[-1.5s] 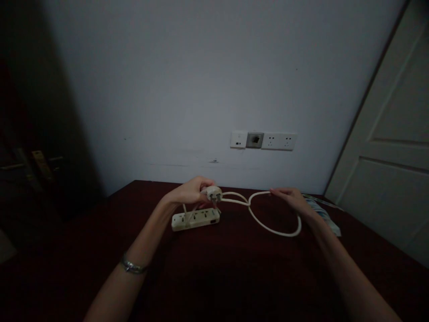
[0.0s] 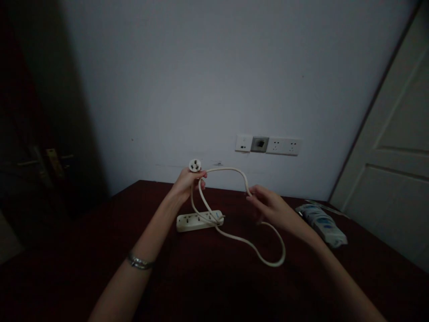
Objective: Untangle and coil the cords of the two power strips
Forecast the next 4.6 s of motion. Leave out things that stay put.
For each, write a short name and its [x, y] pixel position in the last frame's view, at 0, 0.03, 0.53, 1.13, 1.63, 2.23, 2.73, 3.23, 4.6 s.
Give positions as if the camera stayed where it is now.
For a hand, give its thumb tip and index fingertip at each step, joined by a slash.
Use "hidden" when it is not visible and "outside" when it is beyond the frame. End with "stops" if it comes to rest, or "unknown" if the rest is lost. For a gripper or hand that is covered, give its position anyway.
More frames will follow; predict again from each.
left hand: [207, 174]/[202, 171] [208, 174]/[203, 171] [216, 179]/[216, 185] [199, 178]/[208, 181] [191, 148]/[189, 154] [183, 151]/[179, 157] [185, 145]/[183, 151] [206, 167]/[203, 172] [261, 191]/[256, 186]
right hand: [247, 198]/[245, 200] [248, 195]/[246, 198] [269, 184]/[264, 177] [239, 236]/[232, 244] [258, 220]/[262, 225] [290, 190]/[275, 189] [241, 241]/[252, 262] [268, 201]/[268, 202] [245, 196]/[240, 188]

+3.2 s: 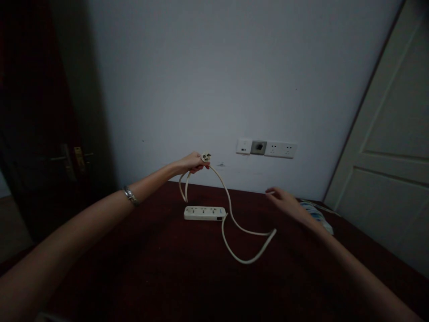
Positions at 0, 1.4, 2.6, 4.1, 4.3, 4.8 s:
white power strip with cord: [204, 213] [205, 213] [210, 178] [218, 175] [223, 187] [251, 221]
left hand: [212, 164]/[209, 168] [257, 182]/[253, 180] [219, 183]/[211, 172] [220, 184]/[218, 171] [221, 198]/[223, 185] [246, 238]/[256, 222]
right hand: [264, 194]/[264, 196] [244, 187]/[240, 181] [263, 167]/[257, 163] [230, 196]/[241, 209] [237, 193]/[250, 206] [263, 174]/[268, 189]

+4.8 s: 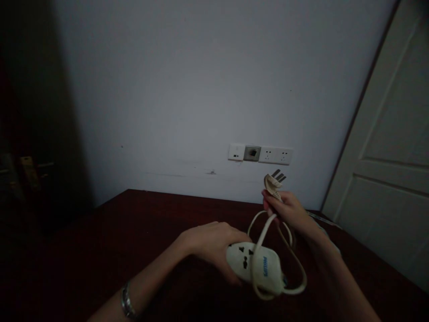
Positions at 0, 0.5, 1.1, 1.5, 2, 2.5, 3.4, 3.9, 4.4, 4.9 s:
white power strip with cord: [245, 260] [224, 203] [195, 181] [195, 187] [208, 198] [235, 261] [236, 222] [204, 190] [213, 197] [215, 209]
left hand: [238, 290]/[251, 259] [233, 227]/[227, 180] [202, 189]/[190, 169] [201, 194]/[195, 181] [210, 207]/[207, 186] [230, 274]/[239, 254] [233, 250]/[242, 197] [210, 204]/[209, 174] [216, 214]/[218, 183] [216, 221]/[224, 191]
right hand: [259, 193]/[266, 211] [246, 196]/[247, 212] [232, 205]/[231, 211] [220, 231]/[228, 236] [233, 261]/[230, 253] [257, 243]/[258, 249] [254, 204]/[252, 212] [242, 217]/[245, 228] [240, 230]/[244, 236] [249, 198]/[257, 215]

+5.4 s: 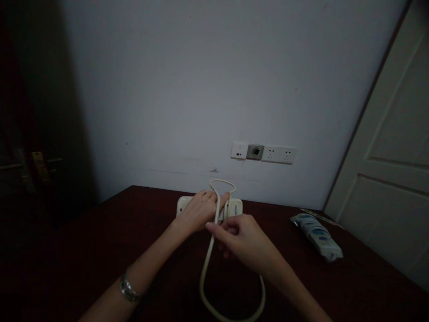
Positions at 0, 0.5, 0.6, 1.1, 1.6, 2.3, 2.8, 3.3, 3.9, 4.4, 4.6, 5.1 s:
white power strip with cord: [221, 209] [221, 211] [220, 203] [183, 177] [193, 191] [222, 230] [254, 280] [247, 272] [257, 276] [218, 200] [209, 191] [214, 201]
left hand: [215, 208]/[229, 197] [221, 223]/[232, 194] [222, 216]/[227, 186] [191, 175]/[184, 167] [199, 197]/[192, 182] [227, 241]/[233, 216] [251, 304]/[255, 267] [243, 298]/[252, 266] [249, 307]/[270, 265] [224, 215]/[218, 189] [216, 199]/[210, 180] [219, 210]/[215, 192]
right hand: [207, 228]/[217, 246] [277, 186]/[269, 185] [284, 183]/[276, 186] [272, 216]/[273, 227] unknown

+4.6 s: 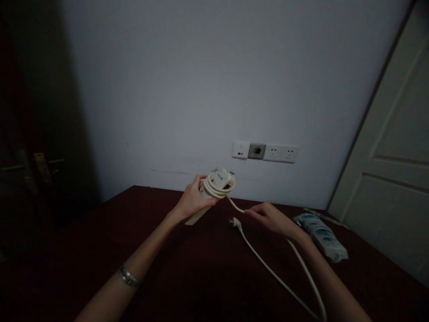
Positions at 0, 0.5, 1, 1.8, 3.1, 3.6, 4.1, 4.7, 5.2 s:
white power strip with cord: [210, 191] [216, 201] [216, 207] [221, 213] [202, 199] [269, 315] [242, 248] [206, 188] [213, 197]
left hand: [218, 199]/[212, 180] [221, 210]/[217, 191] [220, 216]/[217, 196] [231, 230]/[219, 196] [210, 209]/[204, 194] outside/[266, 295] [241, 284]/[256, 231] [215, 197]/[206, 170] [225, 198]/[210, 177]
right hand: [246, 211]/[253, 224] [240, 237]/[241, 241] [240, 234]/[244, 240] [234, 235]/[240, 243] [242, 224]/[246, 232] [336, 171]/[321, 178] unknown

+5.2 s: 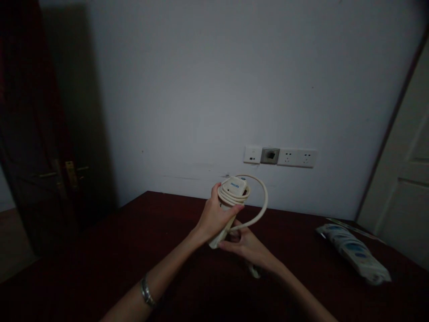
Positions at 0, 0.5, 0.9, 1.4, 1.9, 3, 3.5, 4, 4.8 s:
white power strip with cord: [228, 204] [233, 212] [240, 217] [240, 218] [224, 211] [225, 215] [244, 229] [210, 197] [253, 253]
left hand: [240, 206]/[223, 183] [239, 206]/[227, 191] [234, 204]/[237, 196] [247, 221]/[245, 207] [228, 207]/[233, 201] [230, 213]/[229, 198] [250, 226]/[239, 189] [217, 195]/[205, 173] [248, 257]/[256, 245]
right hand: [218, 244]/[216, 225] [233, 233]/[233, 231] [247, 232]/[240, 227] [247, 235]/[238, 228] [266, 198]/[266, 207] [276, 195]/[277, 203] [272, 204]/[274, 209] [268, 207]/[269, 211] [252, 238]/[251, 239]

